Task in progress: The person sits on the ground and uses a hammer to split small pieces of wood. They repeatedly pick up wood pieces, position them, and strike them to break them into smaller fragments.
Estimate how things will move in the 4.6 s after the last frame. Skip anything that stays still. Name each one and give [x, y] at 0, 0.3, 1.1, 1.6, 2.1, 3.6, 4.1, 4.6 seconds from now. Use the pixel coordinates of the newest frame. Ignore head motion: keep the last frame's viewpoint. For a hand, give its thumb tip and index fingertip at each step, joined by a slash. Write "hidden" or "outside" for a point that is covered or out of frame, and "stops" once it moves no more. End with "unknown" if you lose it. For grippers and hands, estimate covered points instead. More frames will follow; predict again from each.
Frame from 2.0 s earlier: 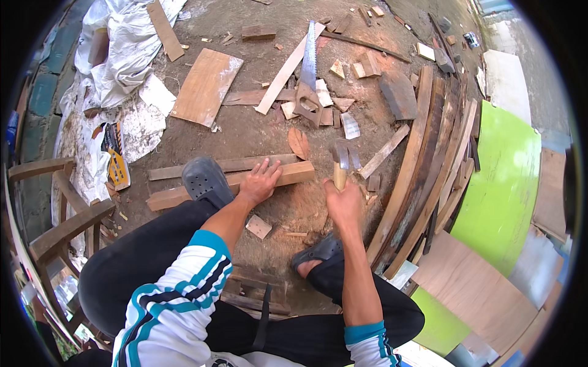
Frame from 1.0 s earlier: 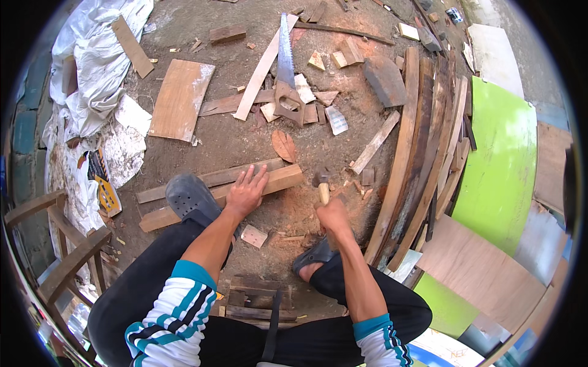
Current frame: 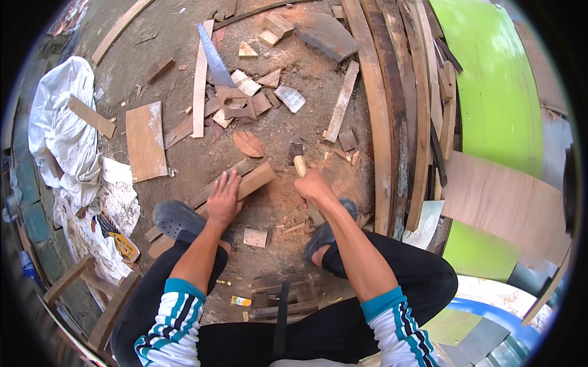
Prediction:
claw hammer with wooden handle: [302, 171] [340, 224] [333, 260] [324, 253] [323, 250] [300, 204] [292, 180] [291, 185]
thick light-brown wooden beam: [214, 207] [211, 200] [200, 193] [197, 197] [198, 200] [196, 187] stops
left hand: [241, 198]/[238, 176] [247, 191]/[236, 168] [230, 163]/[217, 151] [233, 182]/[226, 164] [229, 178]/[223, 172] [223, 166]/[215, 151] [225, 165]/[218, 166] [226, 165]/[219, 166]
right hand: [293, 180]/[300, 190] [325, 230]/[329, 242] [319, 265]/[321, 277] [308, 258]/[314, 269] [308, 257]/[317, 266] [288, 203]/[290, 212] [279, 181]/[283, 184] [279, 182]/[283, 189]

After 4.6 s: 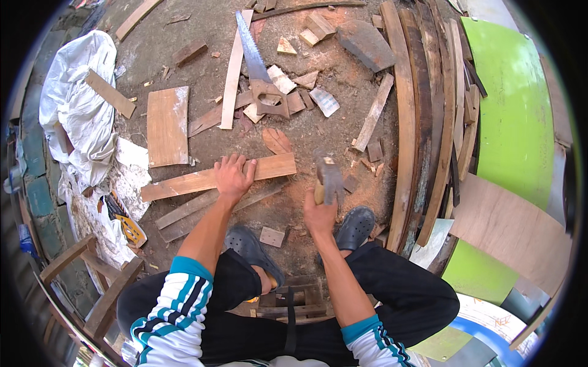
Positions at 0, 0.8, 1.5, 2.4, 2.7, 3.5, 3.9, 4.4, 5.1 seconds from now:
claw hammer with wooden handle: [320, 191] [315, 194] [362, 233] [353, 229] [355, 220] [346, 226] [345, 221] [348, 222] [343, 193]
thick light-brown wooden beam: [219, 177] [221, 179] [223, 189] [235, 196] [233, 195] [237, 203] [237, 188] [241, 191] [243, 195]
left hand: [253, 162]/[245, 162] [255, 163]/[247, 156] [265, 175]/[254, 162] [272, 186]/[265, 171] [271, 184]/[261, 170] [284, 195]/[273, 178] [271, 184]/[262, 167] [284, 181]/[268, 158] [278, 167]/[262, 159]
right hand: [308, 187]/[311, 194] [304, 195]/[306, 203] [348, 237]/[350, 245] [342, 230]/[342, 241] [340, 222]/[343, 233] [332, 225]/[334, 235] [332, 224]/[332, 233] [337, 221]/[336, 232] [327, 187]/[327, 196]

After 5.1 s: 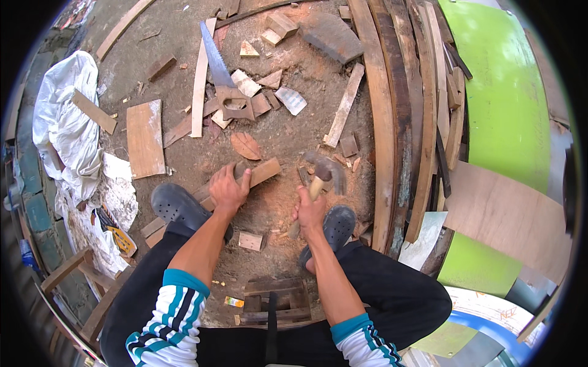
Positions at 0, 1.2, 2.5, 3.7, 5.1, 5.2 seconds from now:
claw hammer with wooden handle: [313, 191] [318, 189] [311, 182] [294, 187] [298, 197] [292, 191]
right hand: [296, 186]/[297, 195] [302, 182]/[302, 189] [296, 178]/[298, 187] [284, 188]/[284, 196] stops

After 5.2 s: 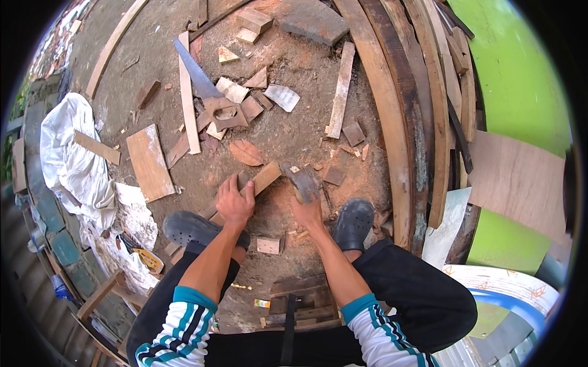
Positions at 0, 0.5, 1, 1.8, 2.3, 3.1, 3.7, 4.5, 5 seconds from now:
claw hammer with wooden handle: [301, 191] [297, 200] [315, 189] [306, 212] [304, 202] [321, 188] [328, 170] [334, 164] [335, 188]
right hand: [294, 193]/[297, 194] [287, 187]/[292, 196] [305, 177]/[307, 188] [295, 194]/[298, 206] [293, 187]/[298, 198] [300, 187]/[301, 195] [309, 169]/[314, 174] [317, 164]/[322, 170] [320, 177]/[321, 188]

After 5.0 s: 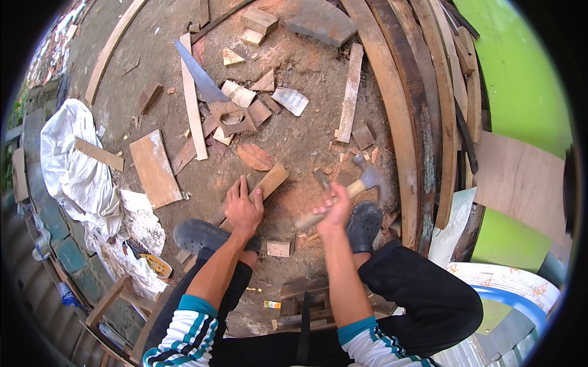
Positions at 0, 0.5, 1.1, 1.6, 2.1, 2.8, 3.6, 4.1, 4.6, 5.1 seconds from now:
claw hammer with wooden handle: [347, 194] [312, 182] [320, 196] [317, 188] [316, 193] [309, 189] [325, 183] [336, 199] [393, 296] [381, 282]
thick light-brown wooden beam: [236, 214] [236, 213] [238, 213] [235, 213] [236, 213] [235, 213] [234, 214] [231, 215] [237, 221] [249, 229]
left hand: [259, 188]/[242, 176] [259, 189]/[244, 175] [259, 190]/[245, 175] [256, 191]/[243, 176] [257, 190]/[242, 176] [255, 190]/[242, 176] [254, 192]/[240, 178] [261, 196]/[235, 174] [248, 221]/[227, 206] [255, 239]/[238, 224]
right hand: [333, 182]/[333, 193] [297, 190]/[303, 194] [304, 199]/[305, 205] [306, 191]/[309, 200] [299, 198]/[301, 203] [294, 198]/[300, 201] [311, 191]/[313, 193] [322, 206]/[322, 208] [374, 300]/[382, 303] [362, 281]/[370, 287]

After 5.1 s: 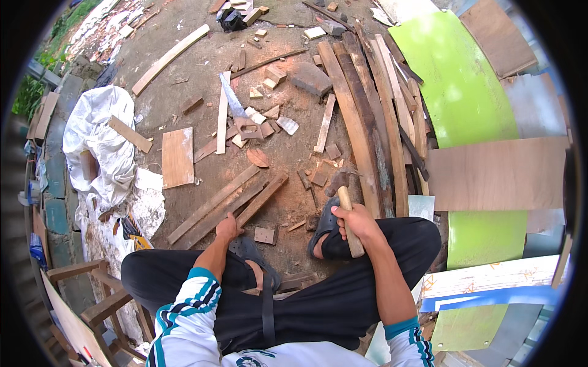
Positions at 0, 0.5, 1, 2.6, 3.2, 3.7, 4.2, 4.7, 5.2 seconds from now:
claw hammer with wooden handle: [347, 209] [358, 192] [348, 173] [306, 248] [340, 207] [349, 204] [341, 198] [339, 204] [311, 214]
thick light-brown wooden beam: [241, 218] [245, 172] [246, 144] [266, 205] stops
small dark wood block: hidden hidden hidden hidden [312, 223] [306, 209] [299, 195] [293, 181] [246, 169]
left hand: [243, 231]/[230, 218] [246, 187]/[231, 173] [263, 154]/[241, 147] [264, 201]/[255, 180] [298, 217]/[296, 211] [316, 233]/[312, 216] [297, 198]/[299, 182] [293, 187]/[288, 180] [249, 170]/[239, 166]
right hand: [332, 208]/[340, 216] [343, 186]/[346, 194] [332, 171]/[331, 169] [303, 257]/[303, 235] [336, 215]/[331, 201] [343, 212]/[340, 199] [337, 206]/[333, 191] [334, 209]/[329, 200] [315, 200]/[302, 211]

